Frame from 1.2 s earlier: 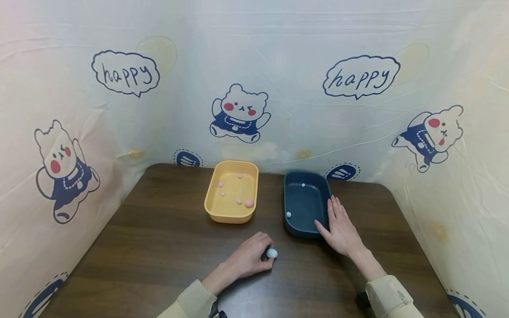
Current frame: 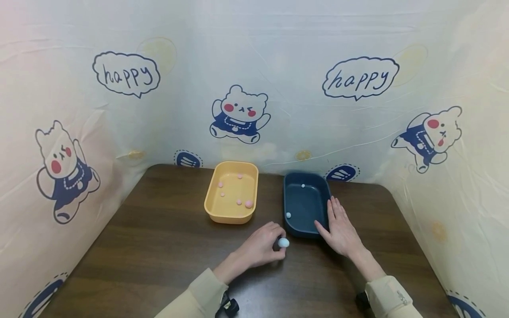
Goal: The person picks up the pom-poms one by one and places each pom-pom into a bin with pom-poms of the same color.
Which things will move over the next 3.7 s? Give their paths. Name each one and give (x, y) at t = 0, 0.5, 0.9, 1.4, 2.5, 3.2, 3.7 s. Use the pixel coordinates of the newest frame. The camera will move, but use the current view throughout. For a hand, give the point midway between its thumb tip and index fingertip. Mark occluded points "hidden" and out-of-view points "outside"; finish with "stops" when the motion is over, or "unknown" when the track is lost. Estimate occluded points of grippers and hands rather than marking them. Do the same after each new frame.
large light blue pom-pom: (283, 243) (289, 232) (295, 223) (300, 219) (305, 209) (300, 210) (301, 213)
left hand: (277, 246) (283, 235) (289, 226) (293, 221) (298, 210) (298, 210) (289, 207)

